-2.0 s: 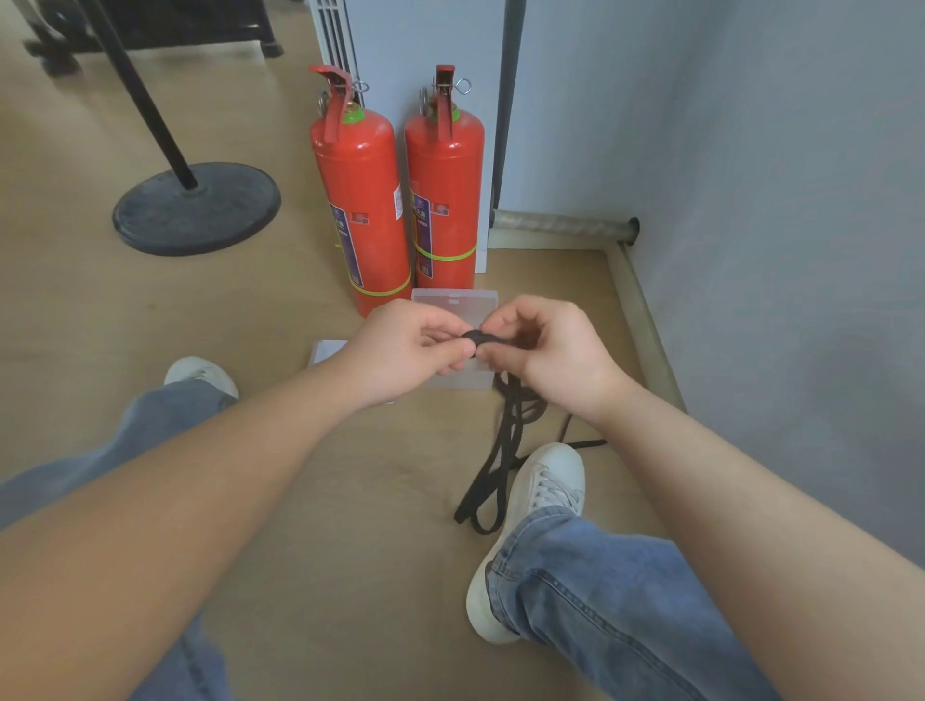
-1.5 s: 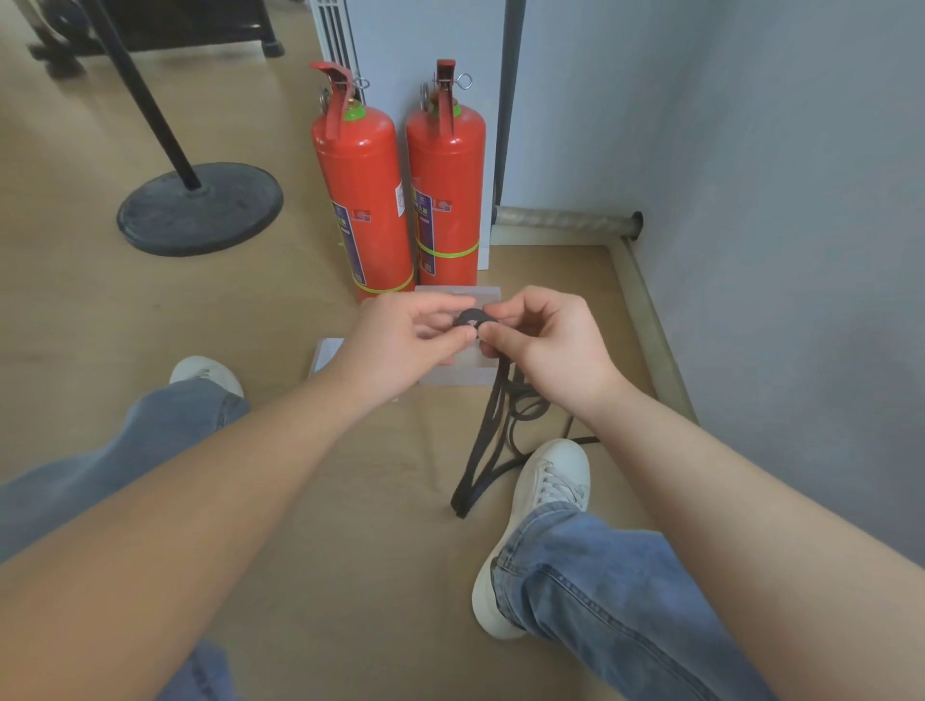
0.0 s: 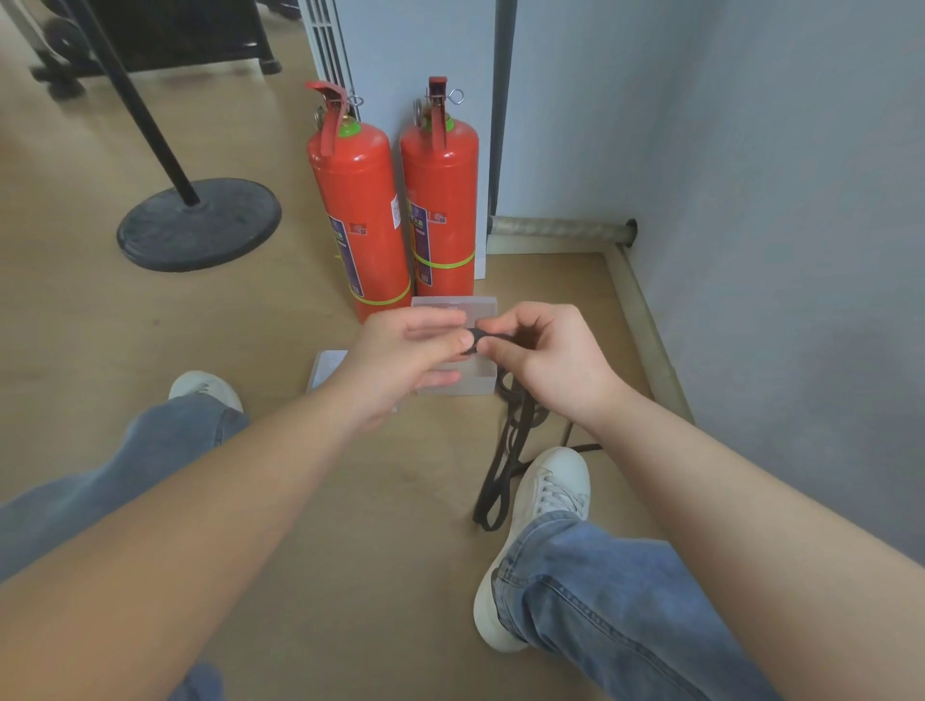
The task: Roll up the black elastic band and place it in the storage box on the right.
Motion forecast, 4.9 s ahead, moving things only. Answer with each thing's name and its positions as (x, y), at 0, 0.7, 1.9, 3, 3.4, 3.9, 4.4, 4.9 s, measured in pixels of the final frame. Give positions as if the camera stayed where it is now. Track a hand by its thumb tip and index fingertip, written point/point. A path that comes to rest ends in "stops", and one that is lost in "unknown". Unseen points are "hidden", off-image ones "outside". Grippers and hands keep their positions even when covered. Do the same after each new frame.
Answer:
black elastic band: (476, 340) (467, 342) (469, 348) (465, 362) (471, 353) (473, 359) (472, 345) (471, 375)
left hand: (469, 338)/(468, 314) (462, 342)/(462, 320) (459, 344)/(455, 323) (468, 356)/(471, 341) (463, 353)/(468, 343) (470, 356)/(467, 329) (462, 344)/(465, 335) (471, 372)/(464, 364)
right hand: (478, 340)/(480, 329) (474, 345)/(487, 331) (479, 351)/(485, 339) (474, 363)/(482, 357) (481, 351)/(481, 333) (486, 364)/(487, 350) (486, 349)/(490, 329) (481, 367)/(469, 354)

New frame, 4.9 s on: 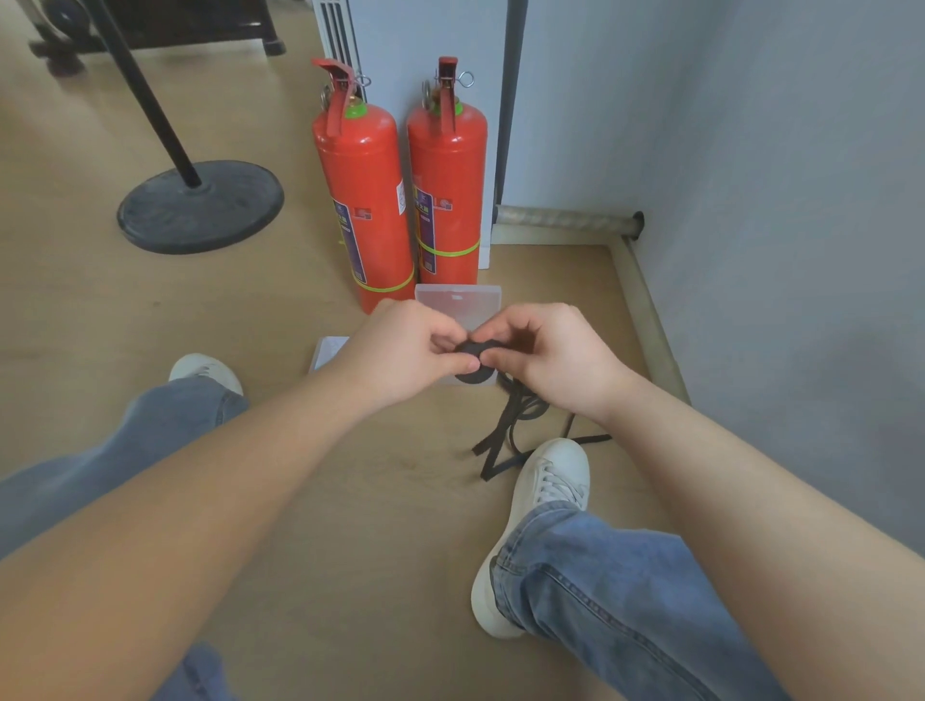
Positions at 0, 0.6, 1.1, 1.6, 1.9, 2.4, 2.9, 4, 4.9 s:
black elastic band: (476, 361) (474, 332) (470, 364) (477, 351) (469, 350) (471, 340) (475, 359) (473, 347) (480, 342)
left hand: (476, 359)/(469, 350) (467, 334)/(471, 326) (463, 347)/(469, 340) (466, 346)/(470, 333) (467, 341)/(470, 333) (467, 333)/(469, 312) (464, 350)/(469, 336) (460, 334)/(463, 326) (462, 334)/(467, 324)
right hand: (486, 353)/(475, 340) (489, 329)/(498, 316) (481, 355)/(479, 350) (494, 352)/(491, 336) (483, 347)/(482, 328) (495, 336)/(498, 321) (483, 345)/(483, 332) (489, 349)/(494, 328) (495, 343)/(489, 332)

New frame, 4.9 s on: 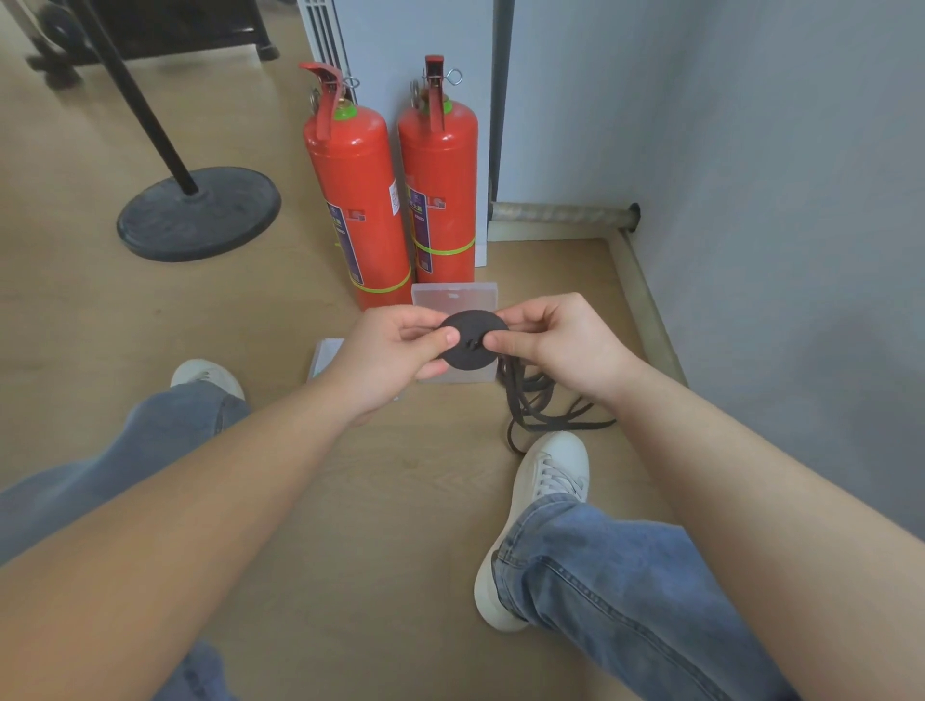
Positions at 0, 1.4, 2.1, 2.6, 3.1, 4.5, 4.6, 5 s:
black elastic band: (473, 340) (469, 369) (473, 362) (467, 355) (467, 375) (471, 368) (470, 364) (461, 390)
left hand: (454, 332)/(459, 322) (457, 360)/(461, 351) (456, 356)/(454, 321) (465, 359)/(467, 344) (462, 363)/(465, 335) (456, 360)/(460, 356) (454, 357)/(459, 352) (457, 374)/(465, 367)
right hand: (488, 340)/(480, 329) (486, 361)/(477, 359) (496, 358)/(489, 359) (489, 346)/(484, 334) (486, 376)/(482, 372) (498, 369)/(487, 356) (499, 363)/(490, 353) (479, 384)/(469, 372)

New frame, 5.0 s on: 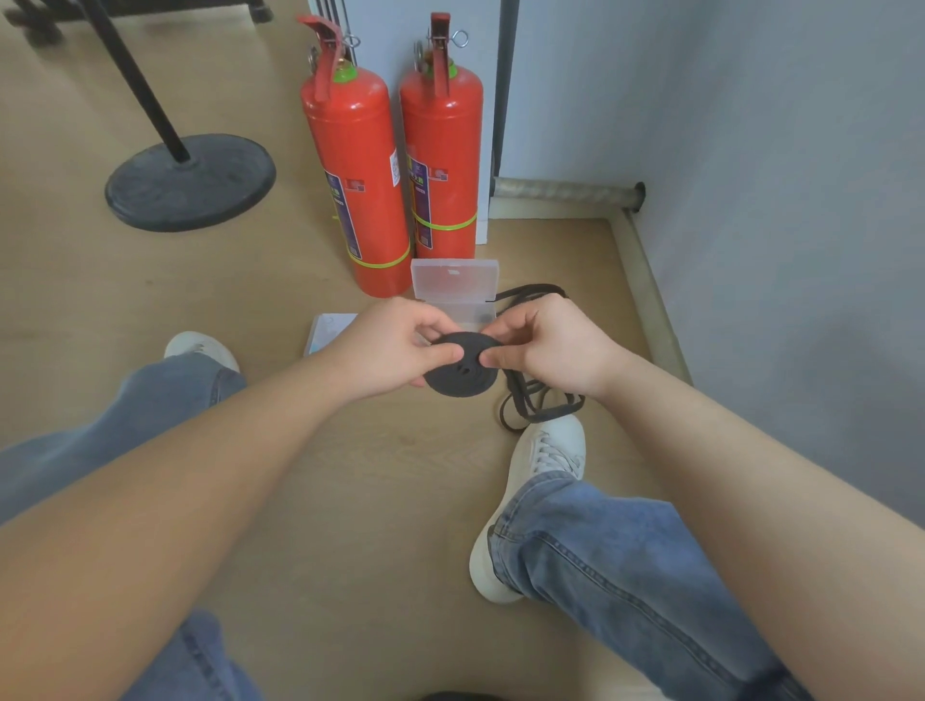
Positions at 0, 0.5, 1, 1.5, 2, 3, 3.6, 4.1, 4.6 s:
black elastic band: (462, 364) (470, 357) (469, 344) (461, 366) (473, 366) (465, 380) (465, 378) (468, 356) (460, 357)
left hand: (460, 347)/(467, 340) (464, 346)/(471, 332) (459, 330)/(462, 331) (467, 345)/(476, 327) (461, 348)/(468, 341) (465, 357)/(469, 353) (464, 363)/(466, 354) (457, 337)/(463, 337) (458, 328)/(464, 330)
right hand: (481, 358)/(472, 346) (491, 352)/(487, 345) (492, 340)/(488, 330) (484, 359)/(480, 358) (488, 358)/(487, 353) (478, 365)/(472, 353) (485, 357)/(473, 348) (500, 350)/(487, 338) (491, 356)/(476, 341)

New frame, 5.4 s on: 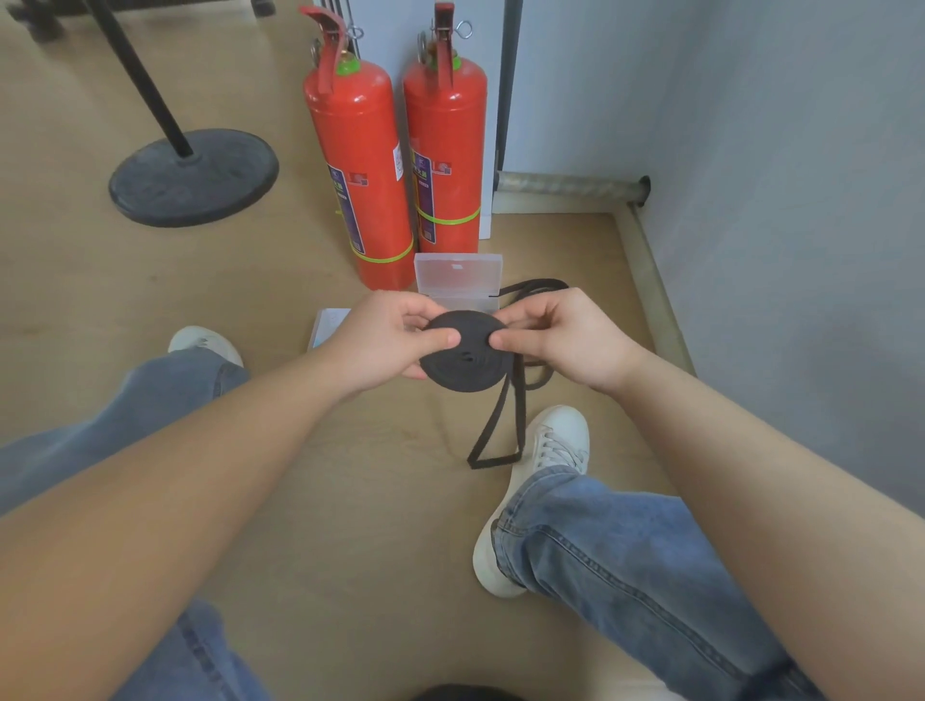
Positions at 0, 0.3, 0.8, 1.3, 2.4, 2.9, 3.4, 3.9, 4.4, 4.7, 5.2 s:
black elastic band: (465, 351) (472, 340) (458, 359) (458, 361) (462, 374) (465, 386) (474, 367) (467, 368) (466, 386) (459, 385) (462, 398)
left hand: (456, 333)/(459, 326) (455, 323)/(458, 316) (458, 326)/(466, 326) (466, 335)/(473, 318) (456, 331)/(458, 336) (463, 358)/(464, 356) (459, 348)/(462, 347) (460, 331)/(465, 332) (461, 343)/(468, 341) (456, 343)/(459, 350) (462, 356)/(472, 349)
right hand: (496, 341)/(488, 329) (506, 338)/(504, 328) (485, 341)/(474, 327) (493, 341)/(488, 342) (484, 339)/(482, 325) (480, 353)/(471, 333) (502, 341)/(501, 325) (490, 331)/(497, 317) (489, 349)/(491, 336) (481, 352)/(483, 337) (477, 359)/(475, 338)

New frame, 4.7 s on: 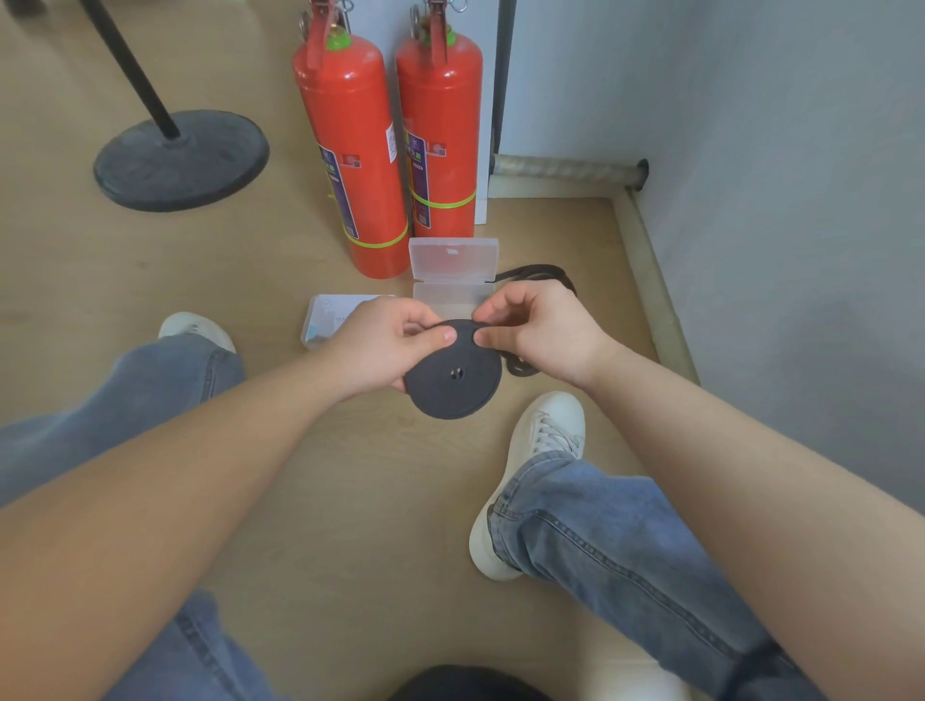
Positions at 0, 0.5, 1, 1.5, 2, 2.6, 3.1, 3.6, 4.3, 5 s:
black elastic band: (454, 370) (456, 383) (441, 366) (432, 353) (441, 354) (445, 349) (439, 374) (461, 357) (446, 343) (464, 325)
left hand: (451, 327)/(453, 335) (457, 341)/(467, 334) (436, 322)/(443, 316) (423, 313)/(431, 307) (430, 311)/(437, 305) (430, 308)/(443, 300) (445, 338)/(456, 338) (451, 320)/(466, 307) (454, 299)/(457, 283) (443, 296)/(442, 294)
right hand: (476, 336)/(478, 321) (472, 343)/(470, 322) (511, 352)/(511, 329) (516, 344)/(508, 317) (516, 331)/(517, 322) (491, 302)/(515, 323) (491, 301)/(519, 293) (474, 312)/(473, 305) (462, 310)/(465, 296) (490, 316)/(487, 287)

